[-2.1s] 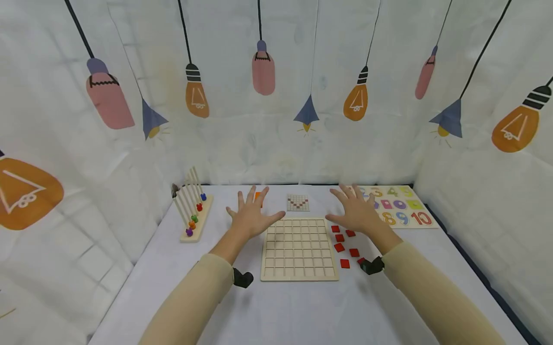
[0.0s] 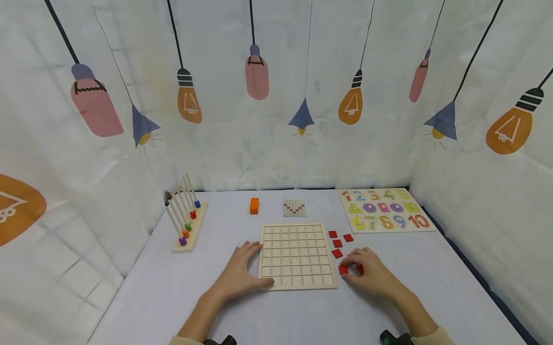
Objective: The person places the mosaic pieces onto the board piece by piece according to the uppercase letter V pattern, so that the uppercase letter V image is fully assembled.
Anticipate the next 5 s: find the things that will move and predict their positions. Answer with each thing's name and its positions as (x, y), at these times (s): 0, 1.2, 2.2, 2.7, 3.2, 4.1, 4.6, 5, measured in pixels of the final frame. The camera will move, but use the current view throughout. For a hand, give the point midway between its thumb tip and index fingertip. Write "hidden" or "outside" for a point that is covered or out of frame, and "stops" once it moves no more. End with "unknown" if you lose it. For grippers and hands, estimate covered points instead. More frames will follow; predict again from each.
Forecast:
red square mosaic tile: (343, 270) (330, 258) (304, 262) (297, 267) stops
right hand: (334, 275) (320, 263) (293, 269) (286, 273) (284, 274) (289, 270) (307, 266) (320, 262)

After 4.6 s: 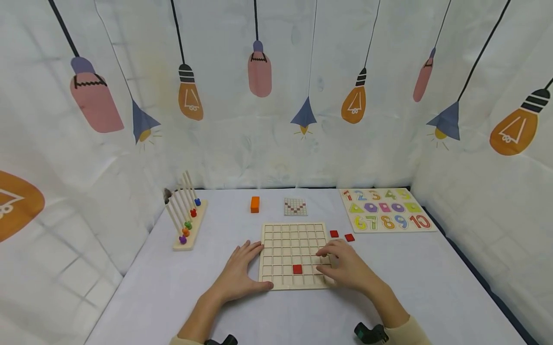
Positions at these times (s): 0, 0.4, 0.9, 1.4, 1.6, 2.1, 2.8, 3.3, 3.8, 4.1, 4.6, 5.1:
red square mosaic tile: (339, 253) (339, 253) (339, 253) (339, 254) (339, 254) (340, 255) (336, 251) (324, 253) (313, 254) (307, 255) (297, 255) (289, 257)
right hand: (309, 266) (322, 262) (328, 257) (329, 258) (329, 259) (329, 259) (326, 257) (313, 259) (302, 261) (295, 260) (284, 260) (276, 263)

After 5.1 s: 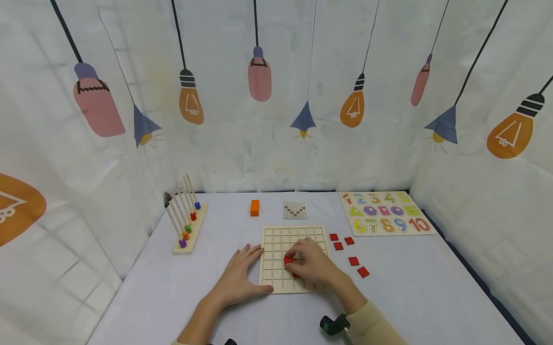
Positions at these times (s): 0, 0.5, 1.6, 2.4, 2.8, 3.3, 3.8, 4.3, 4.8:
right hand: (276, 265) (274, 267) (276, 267) (310, 265) (327, 265) (338, 264) stops

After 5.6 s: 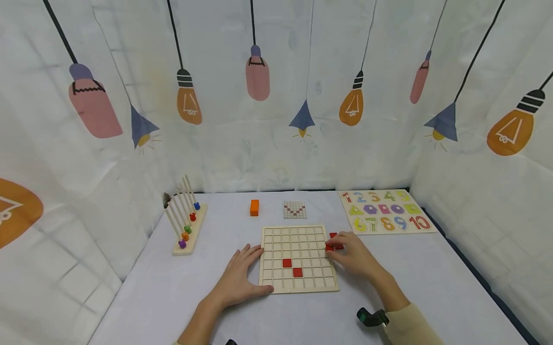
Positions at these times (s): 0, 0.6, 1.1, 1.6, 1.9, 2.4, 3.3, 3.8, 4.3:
red square mosaic tile: (329, 247) (304, 249) (291, 249) (279, 252) stops
right hand: (318, 252) (292, 253) (277, 254) (267, 257) (264, 257) (264, 258) (268, 255) (283, 257) (302, 257)

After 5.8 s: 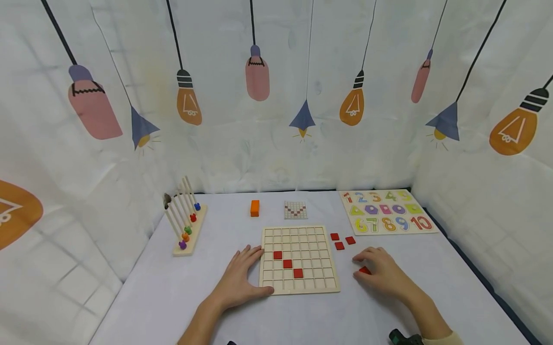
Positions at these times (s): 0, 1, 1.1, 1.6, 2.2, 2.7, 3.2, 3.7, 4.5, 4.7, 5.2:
red square mosaic tile: (365, 271) (364, 271) (364, 271) (353, 258) (327, 246) (303, 244) (288, 244) (273, 247) (268, 247) stops
right hand: (346, 272) (355, 277) (355, 276) (344, 263) (316, 251) (292, 247) (277, 248) (262, 250) stops

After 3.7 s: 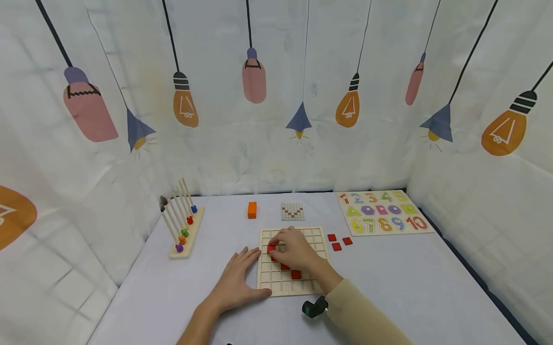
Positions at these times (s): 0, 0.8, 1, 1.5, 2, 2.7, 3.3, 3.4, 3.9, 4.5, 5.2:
red square mosaic tile: (336, 246) (336, 246) (336, 246) (336, 246) (336, 246) (336, 246) (336, 247) (336, 247) (337, 247) (337, 247) (321, 249)
right hand: (259, 252) (255, 251) (255, 251) (256, 250) (266, 245) (303, 248) (325, 250) (326, 250) (327, 252) (327, 252) (311, 254)

